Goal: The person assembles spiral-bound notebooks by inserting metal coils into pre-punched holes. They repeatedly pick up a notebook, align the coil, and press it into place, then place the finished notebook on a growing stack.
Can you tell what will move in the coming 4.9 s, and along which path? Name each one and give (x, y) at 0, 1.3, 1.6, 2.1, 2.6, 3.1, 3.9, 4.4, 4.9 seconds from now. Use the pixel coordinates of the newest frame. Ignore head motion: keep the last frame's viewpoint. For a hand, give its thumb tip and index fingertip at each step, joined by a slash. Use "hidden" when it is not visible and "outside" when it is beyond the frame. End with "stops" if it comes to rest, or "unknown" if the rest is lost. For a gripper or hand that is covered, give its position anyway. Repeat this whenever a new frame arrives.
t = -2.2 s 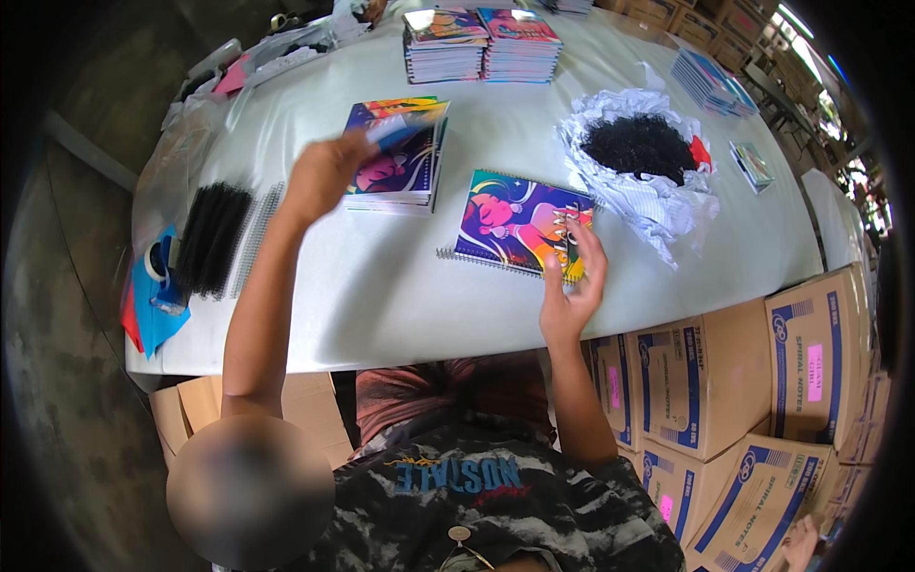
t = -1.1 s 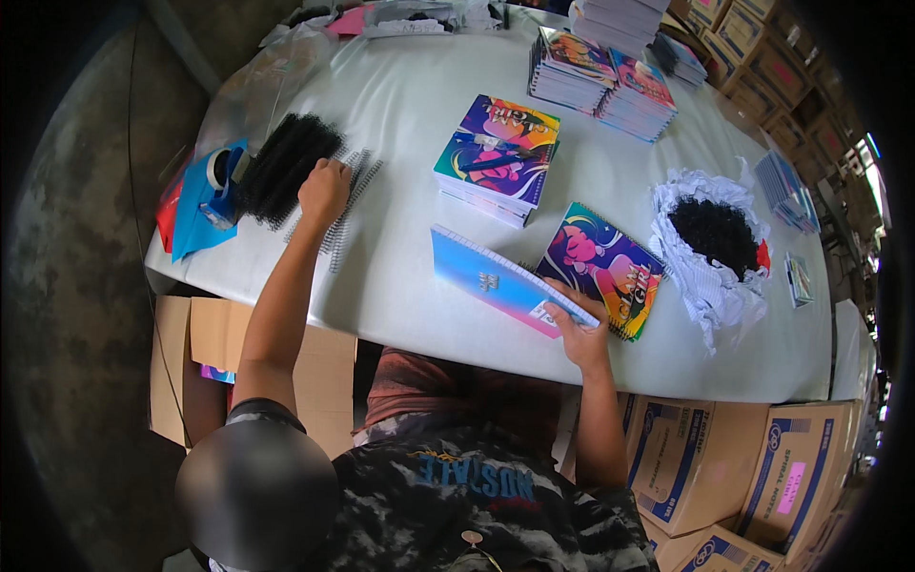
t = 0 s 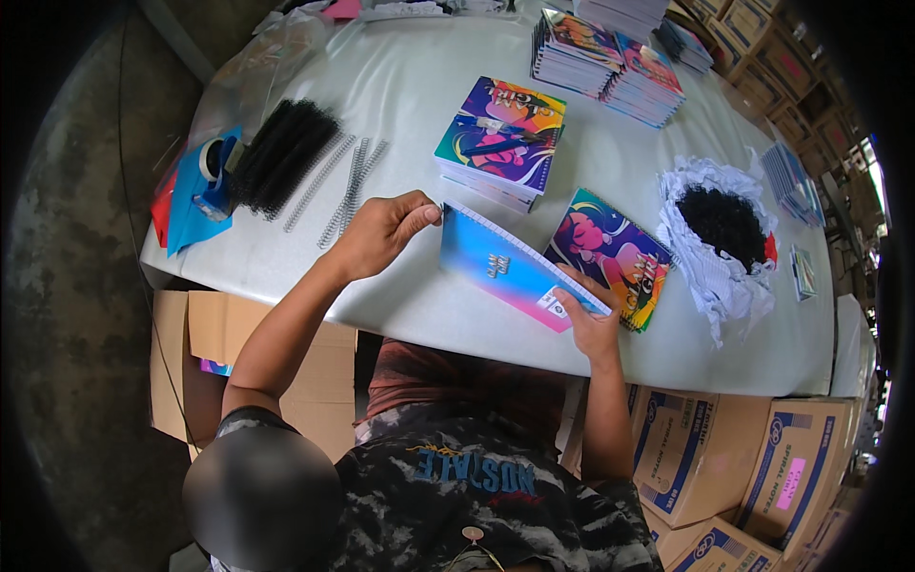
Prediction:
colorful Glam Girl notebook: (518, 267) (454, 323) (463, 328) (448, 324) (456, 310) (452, 290) (571, 327) (610, 327) (616, 257)
black wire spiral coil: (415, 219) (357, 244) (387, 263) (373, 259) (386, 248) (427, 263) (619, 305) (652, 308) (640, 225)
left hand: (437, 210)/(429, 219) (412, 332)/(357, 238) (430, 336)/(385, 256) (447, 356)/(402, 275) (455, 366)/(463, 333) (455, 398)/(474, 332) (553, 273)/(561, 262) (591, 260)/(598, 242) (570, 215)/(557, 195)
right hand: (558, 292)/(558, 266) (495, 334)/(486, 312) (483, 342)/(485, 311) (480, 343)/(482, 313) (470, 341)/(477, 304) (459, 334)/(466, 290) (584, 289)/(582, 281) (607, 283)/(622, 273) (634, 297)/(649, 286)

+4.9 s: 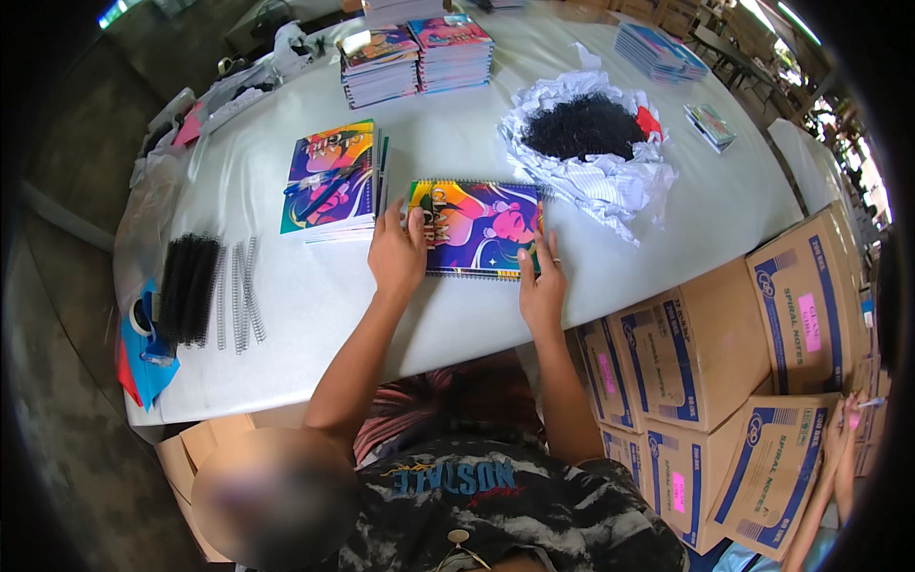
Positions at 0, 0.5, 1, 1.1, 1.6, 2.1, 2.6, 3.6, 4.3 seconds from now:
colorful Glam Girl notebook: (332, 176) (324, 182) (391, 277) (394, 299) (397, 294) (396, 289) (395, 293) (369, 347) (368, 325)
black wire spiral coil: hidden hidden hidden hidden (230, 272) (278, 306) (248, 295) (266, 322) (229, 317)
left hand: (418, 215)/(400, 205) (340, 231)/(335, 207) (298, 294)/(301, 278) (338, 321)/(338, 308) (239, 273)/(229, 279) (280, 292)/(293, 306) (291, 299)/(285, 274) (335, 372)/(261, 329) (286, 370)/(173, 318)
right hand: (520, 250)/(533, 230) (535, 257)/(568, 230) (434, 272)/(439, 238) (430, 303)/(435, 287) (429, 297)/(418, 276) (430, 293)/(420, 271) (430, 301)/(418, 282) (395, 360)/(378, 339) (400, 342)/(383, 324)

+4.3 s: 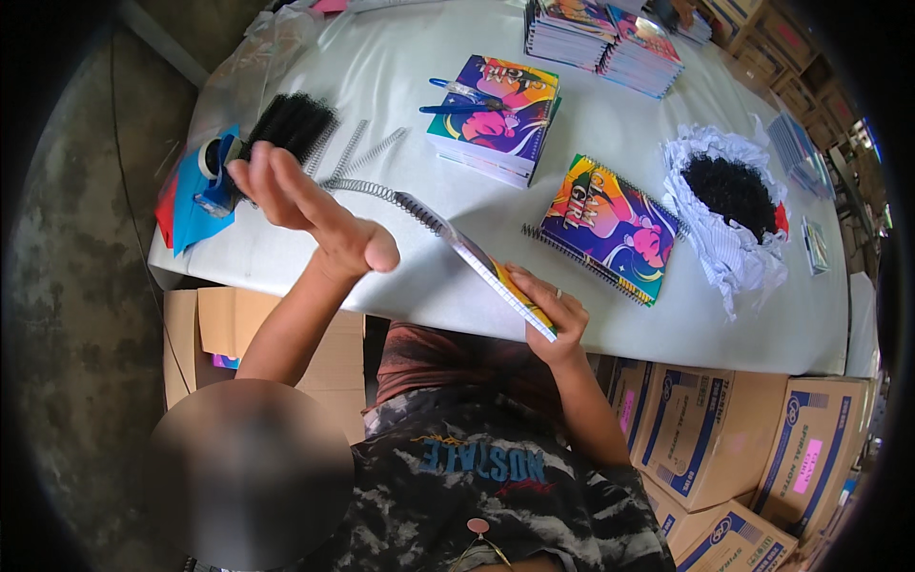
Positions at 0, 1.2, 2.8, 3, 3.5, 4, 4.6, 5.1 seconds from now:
colorful Glam Girl notebook: (483, 267) (452, 291) (507, 300) (518, 299) (618, 225) (612, 219) stops
colorful Glam Girl notebook: (495, 110) (495, 110) (495, 110) (495, 110) (495, 110) (511, 95) (526, 268) (528, 248)
black wire spiral coil: (375, 190) (393, 241) (565, 269) (570, 286) (594, 271) (588, 253) stops
left hand: (409, 281)/(296, 160) (445, 343)/(432, 286) (492, 250)/(505, 234) (494, 251)/(502, 238) (573, 202)/(570, 174) (488, 100)/(487, 93) (459, 266)/(470, 252) (372, 152)/(372, 152)
right hand: (514, 301)/(513, 276) (480, 315)/(478, 285) (514, 264)/(529, 250) (508, 267)/(530, 256) (641, 282)/(671, 284) (634, 265)/(676, 260) (564, 287)/(582, 276) (567, 273)/(567, 250)

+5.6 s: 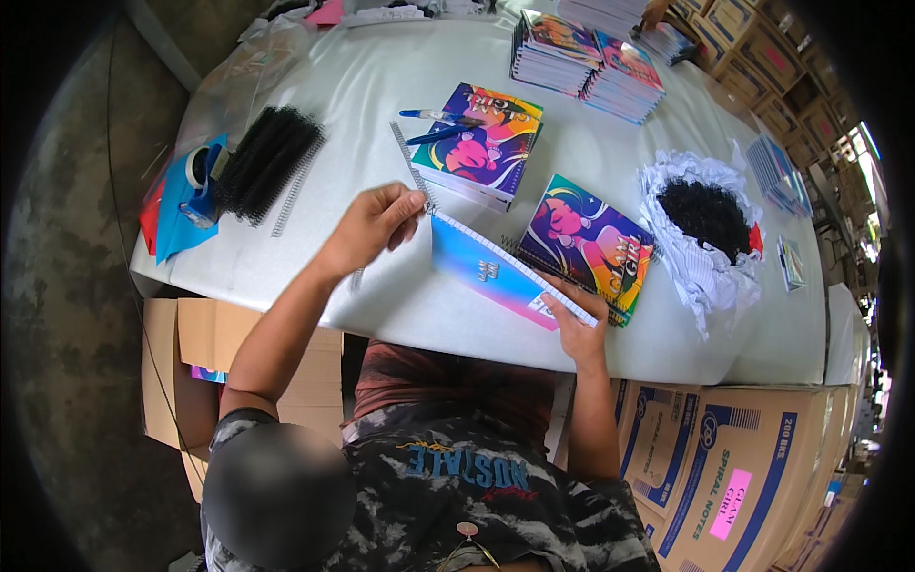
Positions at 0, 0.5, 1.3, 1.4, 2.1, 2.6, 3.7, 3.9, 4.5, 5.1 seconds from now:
colorful Glam Girl notebook: (508, 273) (503, 281) (455, 312) (456, 310) (446, 319) (436, 301) (510, 330) (523, 331) (607, 250) (586, 265)
black wire spiral coil: (393, 232) (375, 179) (341, 224) (356, 245) (344, 250) (376, 251) (583, 314) (594, 328) (635, 218) (619, 231)
left hand: (422, 199)/(415, 215) (429, 228)/(439, 198) (429, 347)/(403, 272) (426, 325)/(392, 251) (439, 349)/(435, 274) (432, 334)/(434, 284) (511, 283)/(522, 275) (514, 291)/(524, 282) (563, 201)/(556, 184) (521, 247)/(516, 227)
right hand: (544, 296)/(543, 273) (538, 308)/(535, 282) (486, 327)/(481, 306) (479, 331)/(477, 308) (462, 332)/(458, 301) (454, 327)/(448, 292) (539, 298)/(537, 294) (537, 308)/(544, 296) (645, 283)/(657, 271) (614, 312)/(631, 301)

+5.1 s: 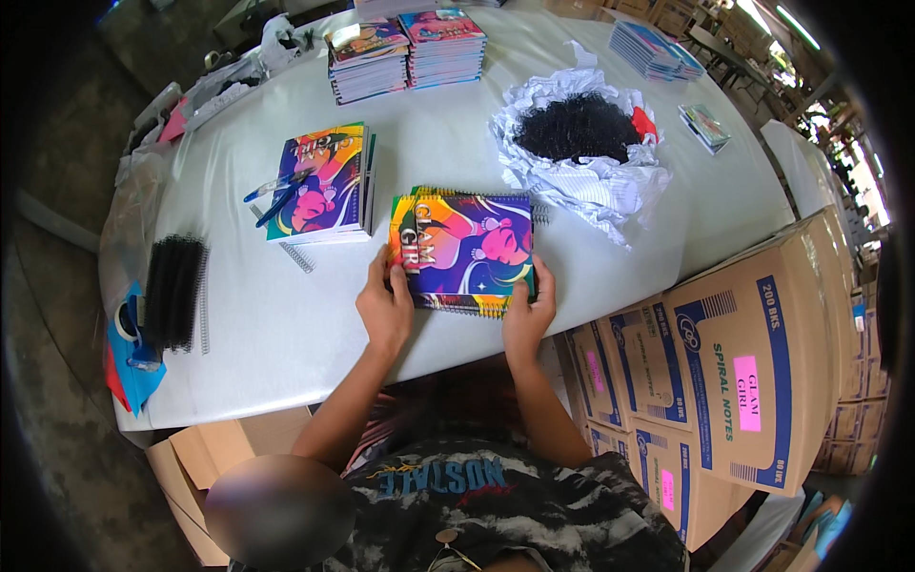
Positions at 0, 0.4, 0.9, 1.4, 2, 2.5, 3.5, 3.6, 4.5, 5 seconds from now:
colorful Glam Girl notebook: (465, 246) (473, 226) (495, 252) (530, 210) (504, 234) stops
colorful Glam Girl notebook: (317, 180) (317, 180) (317, 180) (317, 180) (322, 177) (382, 258) (376, 288) (376, 289) (377, 296) (368, 326)
colorful Glam Girl notebook: (465, 306) (476, 308) (490, 310) hidden hidden hidden hidden hidden hidden hidden
black wire spiral coil: (479, 197) (486, 182) (513, 205) (543, 168) (532, 188) hidden hidden hidden hidden hidden
black wire spiral coil: hidden hidden hidden hidden hidden hidden (249, 314) (256, 317) (226, 320) (242, 314)
left hand: (397, 261)/(386, 245) (407, 233)/(396, 214) (430, 264)/(423, 236) (478, 212)/(467, 193) (363, 207)/(353, 177) (267, 289)/(275, 264) (243, 302)/(261, 305) (258, 298)/(270, 315) (257, 300)/(250, 290) (322, 359)/(253, 318)
right hand: (521, 273)/(535, 253) (517, 262)/(541, 241) (546, 293)/(573, 262) (581, 236)/(595, 215) (564, 266)/(599, 261) (425, 245)/(433, 216) (407, 297)/(395, 275) (406, 298)/(393, 275) (407, 304)/(390, 285) (395, 331)/(372, 312)

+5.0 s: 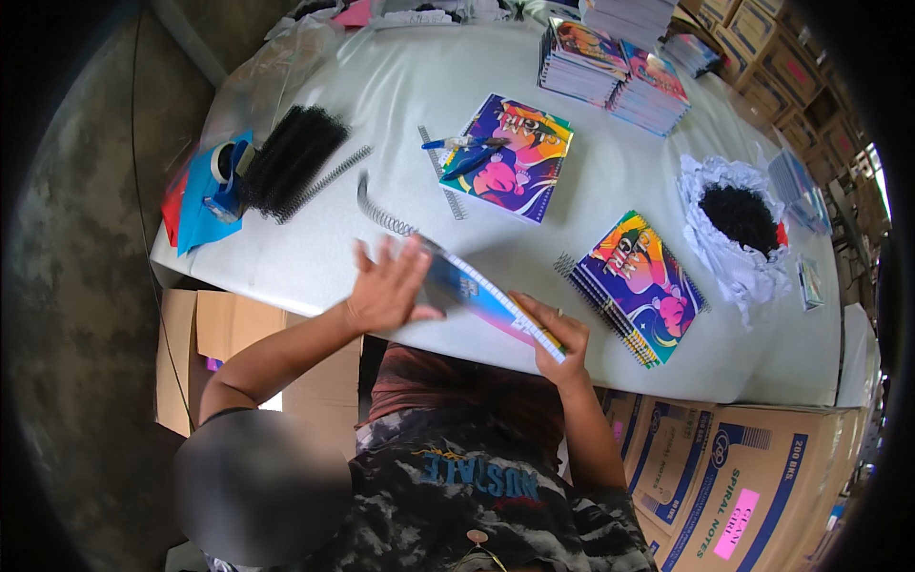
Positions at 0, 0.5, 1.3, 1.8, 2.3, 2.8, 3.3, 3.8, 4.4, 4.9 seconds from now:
colorful Glam Girl notebook: (489, 299) (465, 317) (471, 325) (457, 327) (456, 311) (452, 269) (528, 343) (541, 333) (529, 339) (668, 249)
black wire spiral coil: (386, 220) (369, 243) (370, 249) (384, 262) (400, 258) (449, 244) (596, 316) (607, 327) (597, 326) (672, 331)
left hand: (438, 306)/(403, 231) (422, 329)/(370, 246) (446, 364)/(409, 270) (469, 350)/(447, 283) (470, 404)/(480, 332) (494, 389)/(492, 306) (528, 274)/(536, 271) (544, 282)/(551, 266) (544, 292)/(550, 281) (606, 228)/(580, 154)
right hand: (525, 319)/(519, 291) (488, 343)/(489, 315) (490, 335)/(485, 309) (472, 339)/(470, 302) (468, 331)/(469, 290) (477, 338)/(484, 284) (554, 285)/(554, 278) (568, 291)/(578, 281) (555, 310)/(568, 294) (708, 310)/(725, 298)

